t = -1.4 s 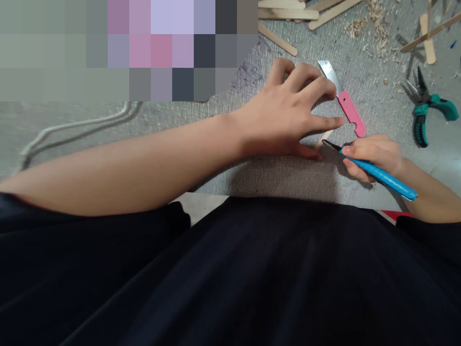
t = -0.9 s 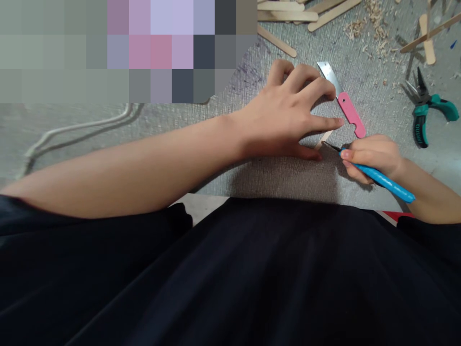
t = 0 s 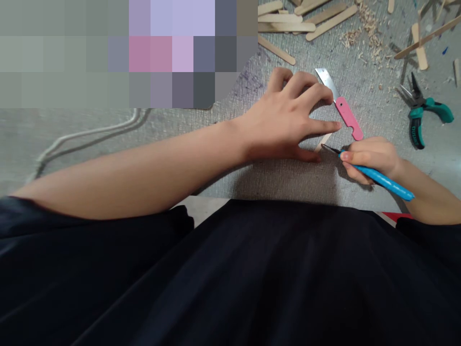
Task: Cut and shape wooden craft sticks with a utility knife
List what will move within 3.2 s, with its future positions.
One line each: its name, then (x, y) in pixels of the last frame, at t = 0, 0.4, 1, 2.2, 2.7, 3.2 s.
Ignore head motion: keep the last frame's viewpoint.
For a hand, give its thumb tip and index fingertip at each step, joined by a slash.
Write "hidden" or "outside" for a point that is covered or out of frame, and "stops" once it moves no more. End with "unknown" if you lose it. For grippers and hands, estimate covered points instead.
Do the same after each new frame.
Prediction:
blue utility knife: (372, 174) (373, 175) (385, 167) (376, 178) (384, 187) (362, 187)
plain wooden craft stick: (323, 141) (323, 141) (320, 139) (319, 154) stops
left hand: (315, 150)/(335, 128) (315, 151)/(334, 128) (329, 163)/(330, 116) (292, 208)/(320, 158) (291, 209)/(316, 155) (292, 212)/(331, 164)
right hand: (343, 164)/(352, 176) (343, 167)/(352, 176) (354, 156)/(355, 143) (345, 161)/(347, 147) (348, 169)/(352, 158) (332, 167)/(326, 158)

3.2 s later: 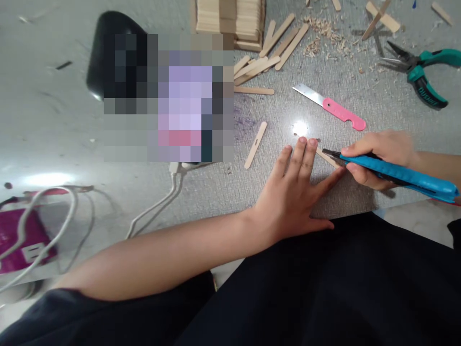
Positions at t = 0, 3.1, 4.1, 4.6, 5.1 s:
blue utility knife: (393, 172) (385, 180) (396, 164) (410, 141) (417, 125)
left hand: (329, 227)/(346, 161) (328, 226)/(341, 163) (326, 228)/(340, 166) (313, 170)/(324, 144) (309, 149)/(308, 151)
right hand: (348, 164)/(338, 157) (345, 171)/(339, 164) (352, 171)/(347, 142) (370, 138)/(358, 123) (357, 138)/(369, 106)

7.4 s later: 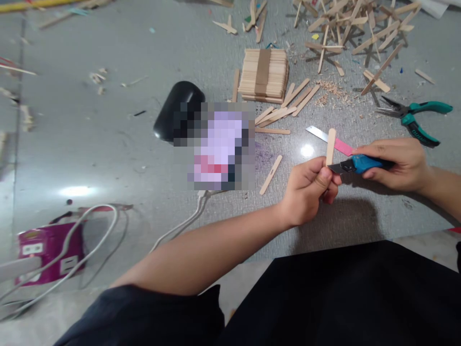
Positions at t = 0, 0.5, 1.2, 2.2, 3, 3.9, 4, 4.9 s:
blue utility knife: (364, 164) (366, 157) (393, 126) (366, 136) (374, 139) stops
plain wooden craft stick: (330, 152) (331, 149) (333, 150) (334, 144) (325, 158) (342, 139) (342, 141) (345, 145)
slotted wooden craft stick: (271, 175) (271, 175) (271, 175) (271, 175) (269, 174) (373, 161) (370, 164) (373, 165)
left hand: (340, 164)/(333, 184) (346, 161)/(342, 175) (337, 159)/(341, 170) (341, 152)/(340, 164) (332, 177)/(343, 179) (338, 152)/(337, 162) (338, 155)/(338, 163) (339, 158)/(340, 167)
right hand: (358, 179)/(347, 162) (362, 166)/(356, 158) (397, 125)/(381, 131) (359, 141)/(358, 128) (277, 157)/(283, 158) (366, 182)/(355, 184) stops

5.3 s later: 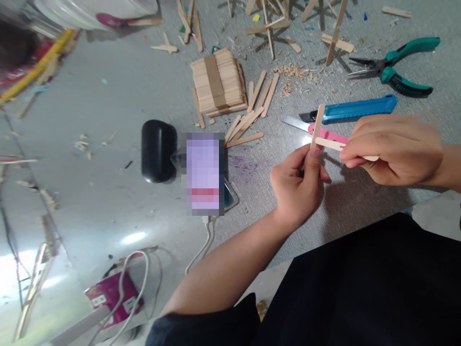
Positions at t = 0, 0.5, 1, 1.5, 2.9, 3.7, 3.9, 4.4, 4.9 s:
blue utility knife: (354, 111) (354, 111) (346, 106) (337, 92) (345, 134) (357, 142) (357, 141) (354, 136) (352, 131)
plain wooden craft stick: (317, 130) (297, 131) (292, 133) (279, 131) (299, 141) (332, 149) (330, 146) (309, 145) (297, 141)
slotted wooden craft stick: (344, 148) (327, 139) (270, 156) stops
left hand: (319, 145)/(328, 152) (308, 147)/(316, 157) (303, 147)/(312, 157) (288, 140)/(304, 152) (315, 157)/(321, 175) (338, 167)/(334, 191) (334, 166)/(332, 187) (324, 164)/(333, 178) (320, 173)/(331, 171)
right hand: (345, 164)/(339, 170) (333, 156)/(324, 151) (336, 110)/(334, 94) (334, 107)/(326, 98) (344, 156)/(329, 139) (353, 166)/(347, 148) (351, 167)/(348, 148) (349, 160)/(342, 141) (342, 161)/(337, 138)

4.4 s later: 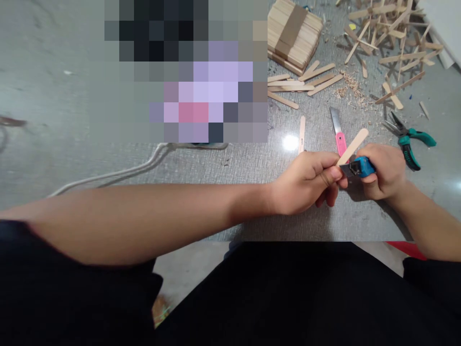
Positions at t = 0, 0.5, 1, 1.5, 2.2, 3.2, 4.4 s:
plain wooden craft stick: (352, 149) (349, 140) (347, 142) (350, 142) (350, 158) (347, 157) (348, 138)
left hand: (371, 169)/(340, 187) (374, 172)/(344, 180) (370, 166)/(341, 178) (364, 164)/(338, 183) (372, 184)/(336, 199) (333, 178)/(330, 193) (364, 163)/(334, 173)
right hand: (359, 181)/(351, 165) (354, 178)/(354, 160) (370, 177)/(355, 164) (367, 176)/(353, 164) (366, 184)/(354, 171) (359, 187)/(352, 173) (362, 172)/(354, 164)

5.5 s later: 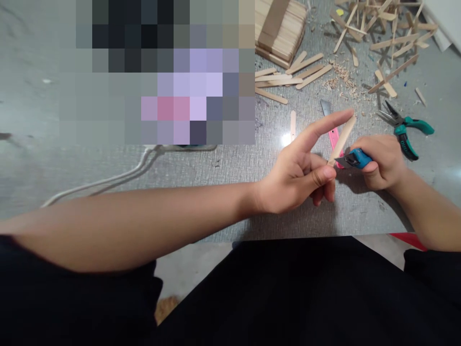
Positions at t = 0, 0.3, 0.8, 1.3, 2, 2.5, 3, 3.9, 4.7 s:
blue utility knife: (359, 159) (358, 160) (357, 162) (355, 165) (353, 156) (364, 146) (353, 155) (354, 154) (356, 161)
plain wooden craft stick: (341, 141) (341, 141) (340, 147) (342, 154) (329, 137) (324, 139) (328, 137) (328, 137) (335, 145)
left hand: (352, 173)/(341, 114) (348, 179)/(341, 116) (340, 178)/(357, 117) (346, 184)/(373, 125) (347, 177)/(331, 100) (343, 165)/(327, 98) (342, 170)/(326, 101) (340, 167)/(323, 98) (338, 182)/(348, 114)
right hand: (361, 172)/(350, 161) (360, 174)/(349, 162) (358, 175)/(348, 163) (358, 180)/(346, 166) (346, 173)/(345, 155) (352, 162)/(352, 147) (347, 172)/(343, 157) (354, 167)/(345, 158) (356, 172)/(349, 163)

